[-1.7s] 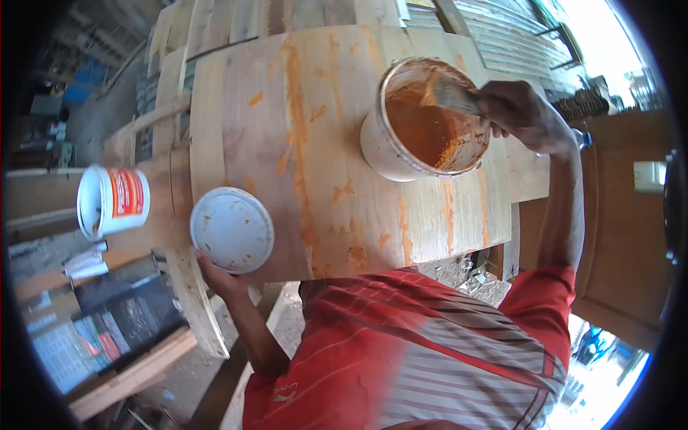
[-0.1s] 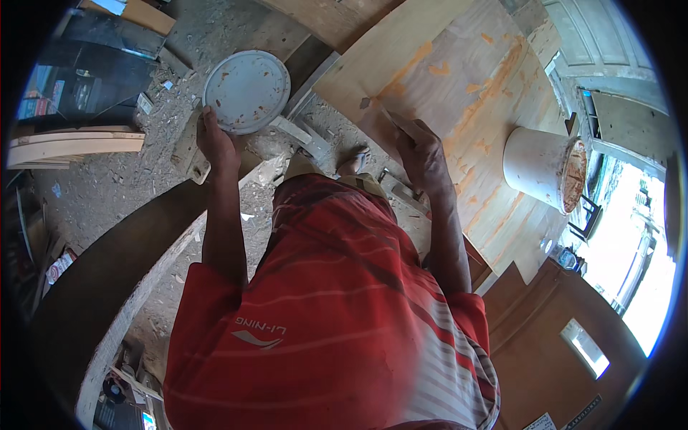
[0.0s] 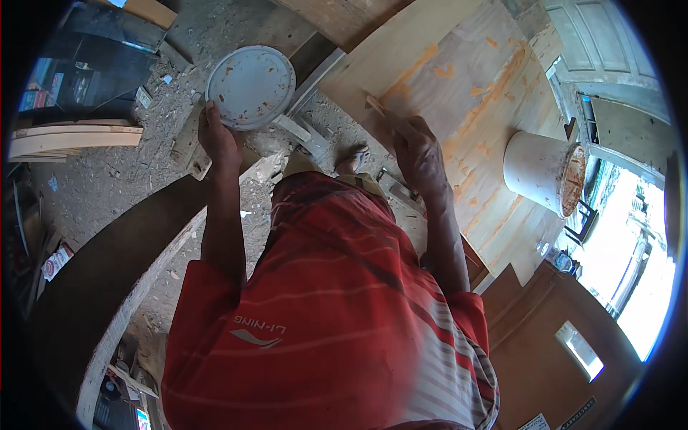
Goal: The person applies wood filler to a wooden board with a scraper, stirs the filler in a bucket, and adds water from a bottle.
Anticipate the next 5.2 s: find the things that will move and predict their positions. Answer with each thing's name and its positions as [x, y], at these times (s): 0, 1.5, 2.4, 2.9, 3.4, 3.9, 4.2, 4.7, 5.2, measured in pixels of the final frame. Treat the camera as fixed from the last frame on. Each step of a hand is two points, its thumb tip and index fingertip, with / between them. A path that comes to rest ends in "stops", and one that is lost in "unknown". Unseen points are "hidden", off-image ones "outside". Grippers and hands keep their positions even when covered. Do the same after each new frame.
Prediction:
metal putty scraper: [391, 117] [366, 97] [385, 116] [379, 122] [399, 115] [403, 119] [456, 134] [568, 185] [569, 188]
round white bucket lid: [251, 88] [254, 86] [254, 86] [254, 85] [254, 87] [256, 85] [255, 78] [309, 21] [320, 18]
left hand: [207, 104]/[216, 98] [218, 104]/[224, 98] [214, 102]/[224, 99] [214, 101]/[223, 97] [215, 102]/[221, 95] [213, 100]/[219, 93] [211, 97]/[217, 87] [265, 33]/[265, 30] [276, 45]/[273, 46]
right hand: [396, 135]/[390, 116] [373, 117]/[370, 96] [391, 143]/[383, 123] [385, 143]/[380, 123] [408, 136]/[398, 119] [412, 138]/[408, 122] [459, 158]/[461, 140] [571, 192]/[566, 193] [528, 187]/[527, 170]

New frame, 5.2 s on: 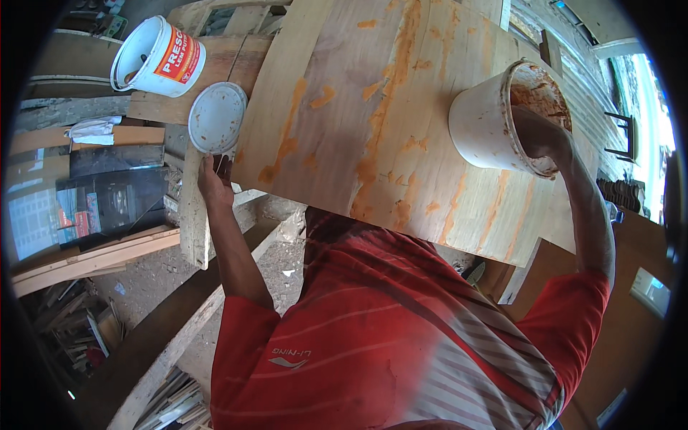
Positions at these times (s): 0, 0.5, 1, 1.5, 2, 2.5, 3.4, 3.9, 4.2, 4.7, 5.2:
metal putty scraper: [551, 126] [554, 128] [558, 131] [551, 176] [454, 134] [346, 17] [340, 13] [334, 31] [330, 43] [329, 61] [326, 74]
left hand: [208, 153]/[212, 151] [195, 153]/[189, 153] [178, 116]/[173, 119] [161, 119]/[159, 124] [160, 121]/[158, 122] [172, 118]/[161, 131] [174, 118]/[159, 130] [173, 117]/[173, 124] [169, 119]/[168, 125] [175, 112]/[167, 121] [177, 108]/[165, 118]
right hand: [503, 153]/[495, 132] [516, 141]/[515, 140] [575, 140]/[570, 150] [566, 181]/[564, 199] [458, 145]/[453, 149] [363, 24]/[352, 17] [361, 18]/[346, 13] [355, 35]/[334, 31] [349, 45]/[331, 41] [350, 62]/[332, 58] [341, 78]/[324, 70]

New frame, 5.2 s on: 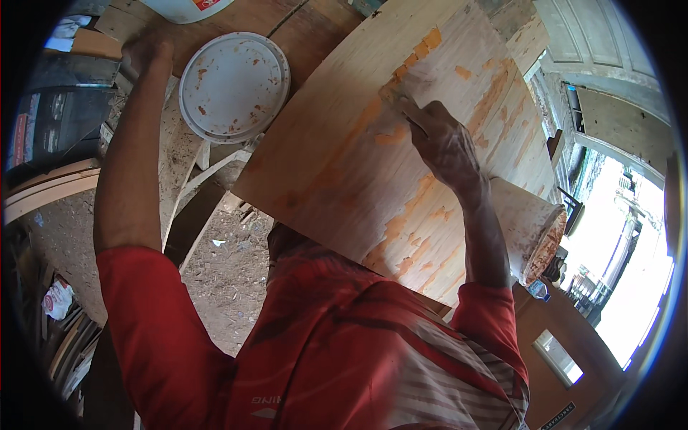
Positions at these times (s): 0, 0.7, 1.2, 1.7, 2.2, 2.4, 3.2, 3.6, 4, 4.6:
metal putty scraper: [402, 104] [392, 119] [452, 38] [387, 96] [431, 104] [431, 92] [422, 88] [435, 101] [428, 92] [415, 111]
right hand: [416, 121]/[402, 99] [408, 138]/[394, 116] [458, 56]/[451, 40] [386, 115]/[389, 115] [438, 124]/[436, 110] [439, 114]/[435, 96] [416, 104]/[417, 87] [433, 112]/[430, 103] [426, 108]/[423, 101] [423, 131]/[421, 110]

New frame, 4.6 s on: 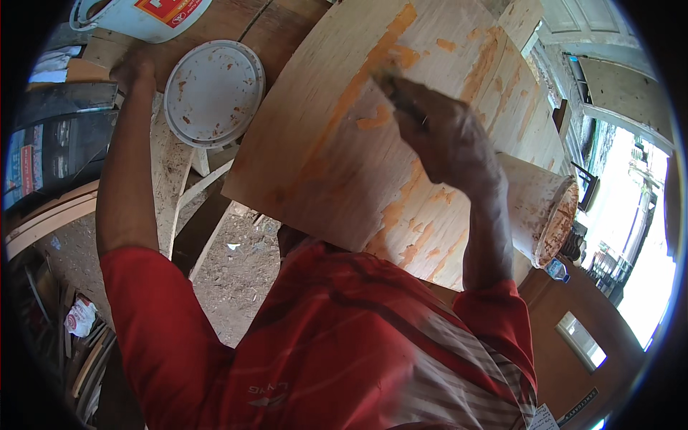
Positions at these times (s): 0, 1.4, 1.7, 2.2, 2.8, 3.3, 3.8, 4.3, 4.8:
metal putty scraper: [394, 90] [549, 214] hidden hidden hidden [556, 232] [497, 281] [471, 12] outside
left hand: [134, 59]/[125, 64] [130, 53]/[116, 71] [136, 56]/[125, 64] [128, 61]/[124, 65] [134, 61]/[129, 65] [137, 48]/[133, 55] [129, 56]/[125, 66] [124, 69]/[118, 81] [124, 70]/[119, 83]
right hand: [405, 110]/[401, 88] [554, 219]/[551, 216] [521, 226]/[524, 203] [511, 231]/[514, 204] [513, 211]/[511, 208] [560, 250]/[550, 255] [500, 288]/[491, 290] [477, 31]/[467, 15] [475, 11]/outside

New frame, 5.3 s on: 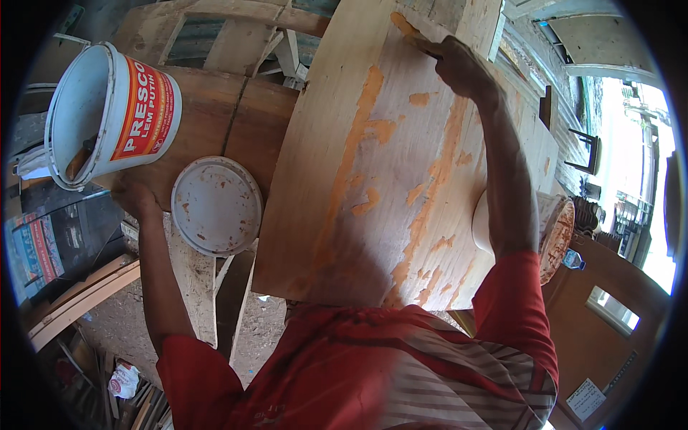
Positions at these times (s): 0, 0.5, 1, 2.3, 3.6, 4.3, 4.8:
metal putty scraper: [427, 46] [419, 27] [416, 8] [397, 30] [372, 91] [365, 64] [359, 74]
right hand: [447, 60]/[417, 40] [440, 34]/[418, 24] [429, 16]/[427, 11] [393, 32]/[410, 50] [389, 106]/[382, 96] [388, 84]/[372, 70] [384, 88]/[364, 72]

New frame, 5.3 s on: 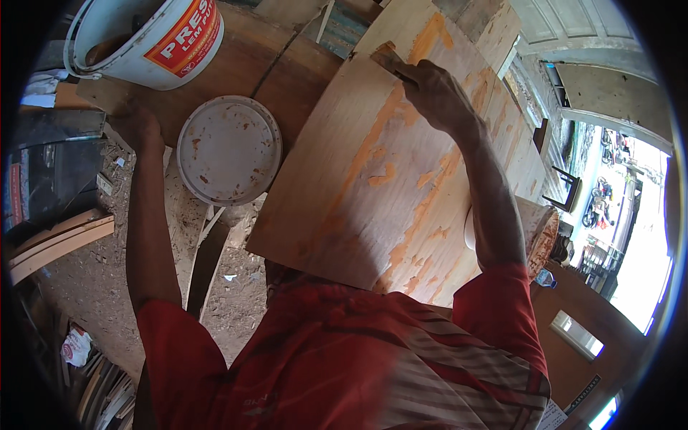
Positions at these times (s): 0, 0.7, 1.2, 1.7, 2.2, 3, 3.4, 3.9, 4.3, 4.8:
metal putty scraper: [394, 64] [430, 48] [400, 63] [410, 158] [440, 157] [460, 217] [513, 266] [536, 285] [534, 271] [542, 274]
left hand: [134, 95]/[120, 111] [133, 97]/[117, 115] [131, 99]/[121, 114] [126, 93]/[124, 107] [127, 91]/[124, 104] [184, 155]/[161, 147] [179, 168]/[164, 159] [171, 165]/[162, 157] [178, 175]/[171, 167] [187, 172]/[180, 169]
right hand: [413, 78]/[400, 59] [438, 60]/[433, 48] [417, 78]/[410, 69] [416, 184]/[415, 160] [443, 179]/[446, 158] [459, 236]/[460, 216] [501, 285]/[508, 267] [524, 298]/[524, 281] [518, 287]/[526, 268] [526, 290]/[531, 272]

